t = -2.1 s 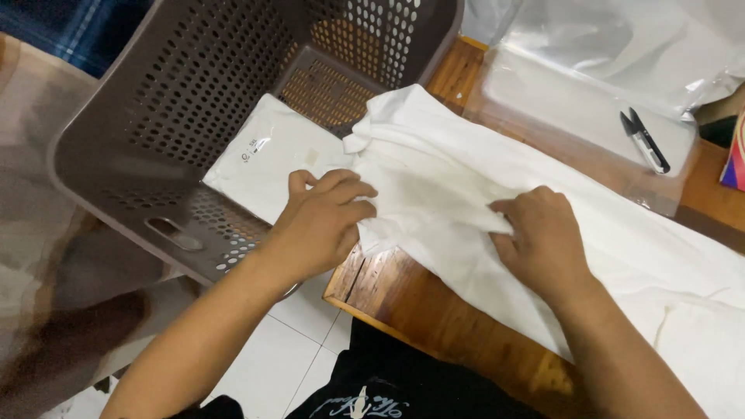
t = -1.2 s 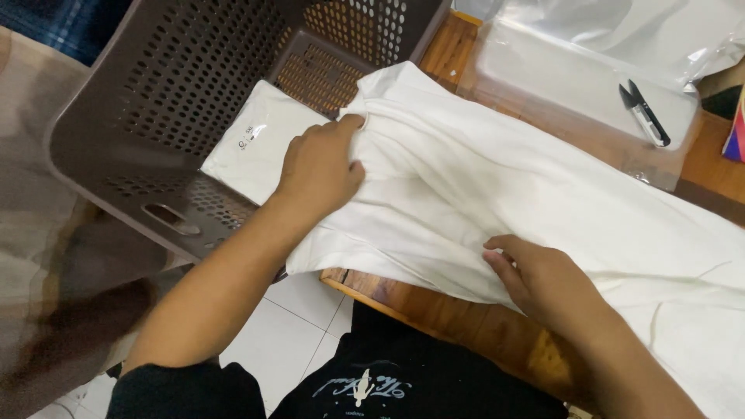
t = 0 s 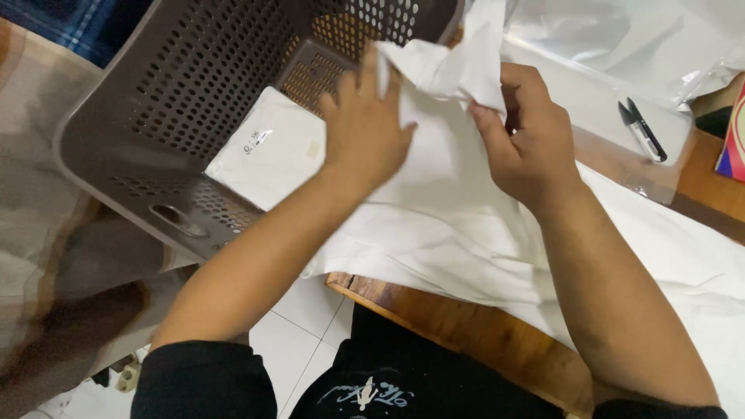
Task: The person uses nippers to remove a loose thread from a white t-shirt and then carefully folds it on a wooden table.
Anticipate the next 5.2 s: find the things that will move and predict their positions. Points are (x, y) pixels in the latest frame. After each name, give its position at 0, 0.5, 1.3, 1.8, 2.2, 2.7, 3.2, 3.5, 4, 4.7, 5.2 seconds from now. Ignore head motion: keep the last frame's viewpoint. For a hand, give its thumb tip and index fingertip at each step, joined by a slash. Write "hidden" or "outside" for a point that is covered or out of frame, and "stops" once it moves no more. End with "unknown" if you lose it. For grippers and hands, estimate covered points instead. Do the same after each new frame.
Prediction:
white t-shirt: (588, 239) (590, 241) (596, 247) (595, 237) (582, 238) (577, 240) (577, 239) (580, 240) (578, 241) (587, 238) (630, 272)
left hand: (415, 127)/(391, 70) (336, 50)/(334, 81) (338, 152)/(328, 125) (387, 106)/(385, 116) (339, 110)/(317, 101) (393, 86)/(405, 80) (389, 68)/(367, 35) (363, 164)/(356, 125) (326, 188)/(345, 125) (342, 296)/(354, 227) (312, 260)/(321, 253)
right hand: (482, 112)/(486, 82) (407, 220)/(387, 184) (469, 249)/(469, 235) (494, 284)/(499, 256) (537, 151)/(540, 136) (542, 151)/(551, 145) (548, 137)/(557, 138) (546, 141)/(552, 141) (548, 139)/(551, 140) (461, 310)/(466, 270) (539, 297)/(516, 294)

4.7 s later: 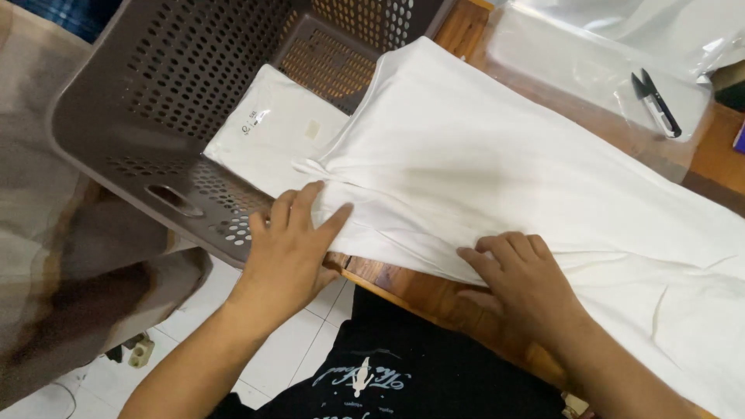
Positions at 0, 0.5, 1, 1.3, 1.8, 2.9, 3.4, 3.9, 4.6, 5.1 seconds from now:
white t-shirt: (588, 215) (632, 250) (604, 258) (597, 256) (598, 252) (591, 215) (590, 221) (574, 224) (574, 207) (607, 239)
left hand: (336, 277)/(346, 207) (301, 239)/(310, 232) (348, 74)/(347, 21) (335, 189)/(316, 175) (304, 152)/(293, 151) (355, 64)/(348, 69) (325, 116)/(312, 130) (312, 133)/(290, 124) (318, 146)/(315, 147) (419, 233)/(417, 181)
right hand: (457, 291)/(463, 250) (537, 278)/(513, 274) (569, 149)/(568, 156) (568, 173)/(578, 165) (616, 163)/(614, 166) (429, 59)/(434, 71) (438, 69)/(453, 45) (417, 43)/(425, 26) (373, 56)/(389, 50) (430, 163)/(433, 124)

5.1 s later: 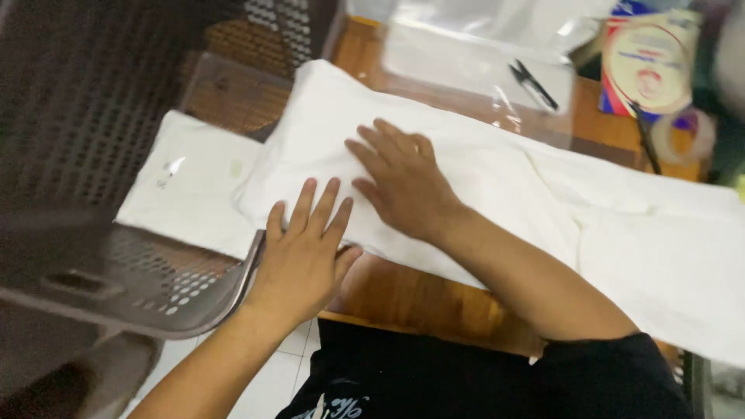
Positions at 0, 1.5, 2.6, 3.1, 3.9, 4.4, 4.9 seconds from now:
white t-shirt: (524, 215) (605, 240) (595, 231) (554, 215) (560, 226) (555, 231) (624, 238)
left hand: (361, 251)/(347, 201) (668, 230)/(664, 216) (507, 260)/(486, 206) (298, 241)/(296, 235) (290, 180)/(304, 154) (316, 220)/(323, 164) (517, 295)/(576, 220)
right hand: (356, 181)/(349, 143) outside (644, 223)/(668, 182) (369, 207)/(378, 153) (386, 200)/(411, 145) (426, 191)/(445, 150) (577, 192)/(513, 180)

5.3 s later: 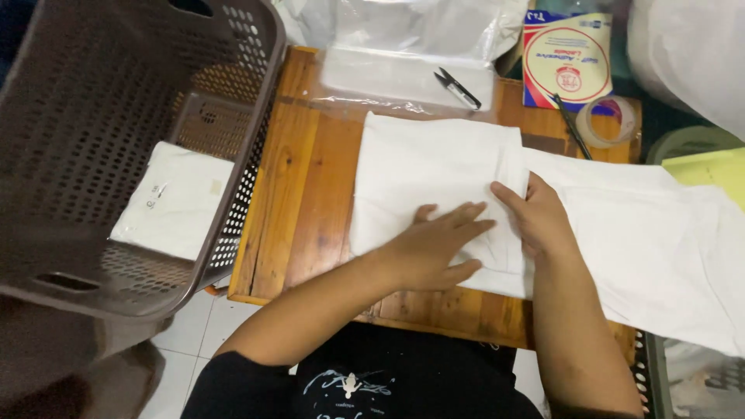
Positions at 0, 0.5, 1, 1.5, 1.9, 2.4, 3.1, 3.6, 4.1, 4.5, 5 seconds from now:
white t-shirt: (547, 221) (534, 213) (558, 225) (563, 224) (559, 233) (564, 234) (565, 230) (551, 236) (547, 242) (518, 237) (396, 238)
left hand: (477, 264)/(493, 222) (356, 254)/(374, 210) (380, 259)/(403, 233) (384, 261)/(406, 237) (426, 198)/(422, 169) (443, 171)/(446, 126) (514, 287)/(513, 227) (431, 207)/(403, 188) (439, 197)/(420, 202) (397, 194)/(387, 184) (258, 195)/(245, 191)
right hand: (493, 182)/(496, 176) (522, 179)/(571, 126) (572, 210)/(586, 160) (579, 220)/(595, 171) (572, 215)/(599, 176) (580, 232)/(621, 188) (589, 253)/(633, 224) outside (730, 293)/outside (718, 316)/(742, 308) (574, 305)/(589, 279)

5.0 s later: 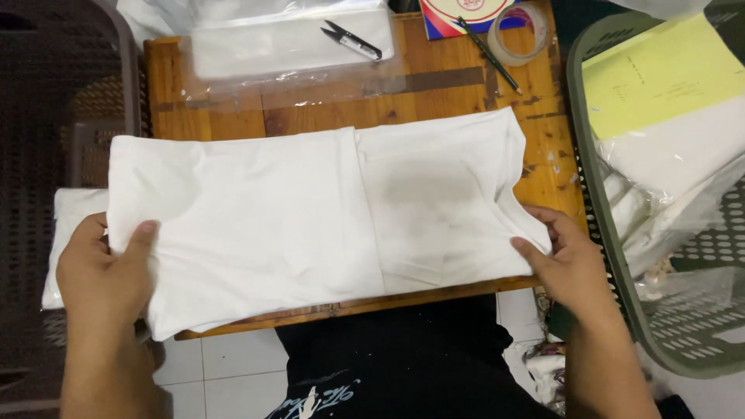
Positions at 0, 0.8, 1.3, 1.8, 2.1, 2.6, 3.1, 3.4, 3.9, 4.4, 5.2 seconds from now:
white t-shirt: (332, 221) (332, 216) (331, 216) (331, 216) (331, 216) (349, 207) (348, 214) (343, 214) (385, 193) (451, 187) (468, 192)
left hand: (146, 227)/(132, 226) (177, 238)/(141, 221) (402, 383)/(426, 345) (344, 346)/(324, 338) (304, 331)/(305, 323) (172, 282)/(145, 273) (171, 292)/(137, 297) (163, 283)/(148, 282) (349, 251)/(347, 225) (366, 216)/(357, 166) (394, 166)/(365, 119)
right hand: (515, 243)/(526, 211) (550, 245)/(559, 222) (478, 296)/(472, 283) (458, 324)/(461, 306) (464, 304)/(471, 294) (443, 311)/(436, 299) (337, 250)/(332, 231) (325, 258)/(323, 230) (323, 156)/(333, 187) (538, 159)/(526, 155) (546, 177)/(544, 140)

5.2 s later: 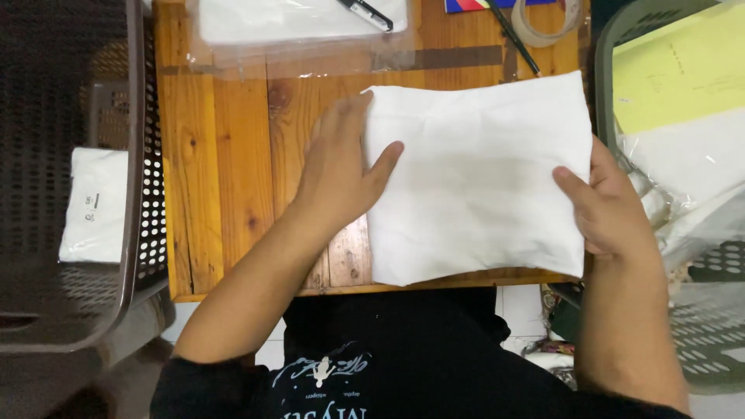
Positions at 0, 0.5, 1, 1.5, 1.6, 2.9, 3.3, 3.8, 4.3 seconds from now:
white t-shirt: (477, 180) (457, 187) (444, 183) (439, 181) (435, 182) (438, 184) (439, 185) (517, 174) (393, 184)
left hand: (395, 146)/(369, 94) (385, 124)/(387, 113) (455, 234)/(451, 167) (443, 253)/(440, 188) (436, 264)/(430, 189) (330, 238)/(368, 215) (361, 213)/(391, 219) (392, 179)/(399, 163) (331, 284)/(329, 291)
right hand: (559, 169)/(562, 129) (542, 171)/(542, 115) (547, 189)/(545, 157) (466, 215)/(480, 170) (454, 224)/(472, 178) (539, 238)/(559, 211) (533, 236)/(543, 202) (616, 200)/(608, 174) (484, 114)/(499, 76)

